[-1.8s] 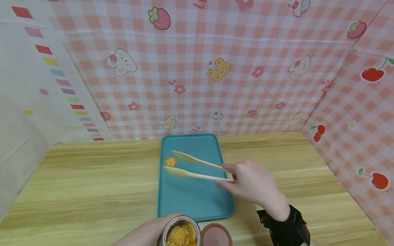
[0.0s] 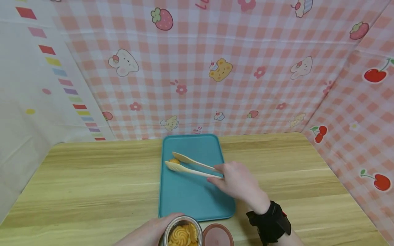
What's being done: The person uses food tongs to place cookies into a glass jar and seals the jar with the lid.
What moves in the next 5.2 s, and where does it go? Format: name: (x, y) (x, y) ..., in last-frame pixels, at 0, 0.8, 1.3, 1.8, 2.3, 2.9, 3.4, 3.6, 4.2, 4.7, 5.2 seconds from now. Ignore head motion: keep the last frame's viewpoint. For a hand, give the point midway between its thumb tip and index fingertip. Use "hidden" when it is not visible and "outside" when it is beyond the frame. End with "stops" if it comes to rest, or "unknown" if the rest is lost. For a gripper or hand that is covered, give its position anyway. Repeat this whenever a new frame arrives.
light wooden food tongs: (202, 169) (216, 178) (224, 204) (228, 215) (222, 203) (218, 180) (231, 166) (243, 156) (249, 157) (247, 168) (240, 174)
golden swirl cookie: (174, 162) (178, 174) (178, 212) (181, 237) stops
right hand: (210, 177) (230, 185) (243, 204) (246, 211) (237, 198) (230, 182) (238, 172) (247, 163) (256, 169) (248, 174) (238, 177)

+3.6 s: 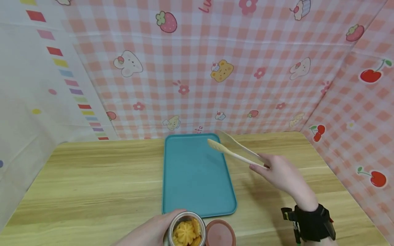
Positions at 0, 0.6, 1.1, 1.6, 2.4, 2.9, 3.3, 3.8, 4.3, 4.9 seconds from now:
light wooden food tongs: (244, 154) (250, 156) (247, 166) (241, 172) stops
right hand: (248, 161) (256, 167) (249, 172) (239, 175) (229, 173) (210, 201) (207, 222) (204, 234) stops

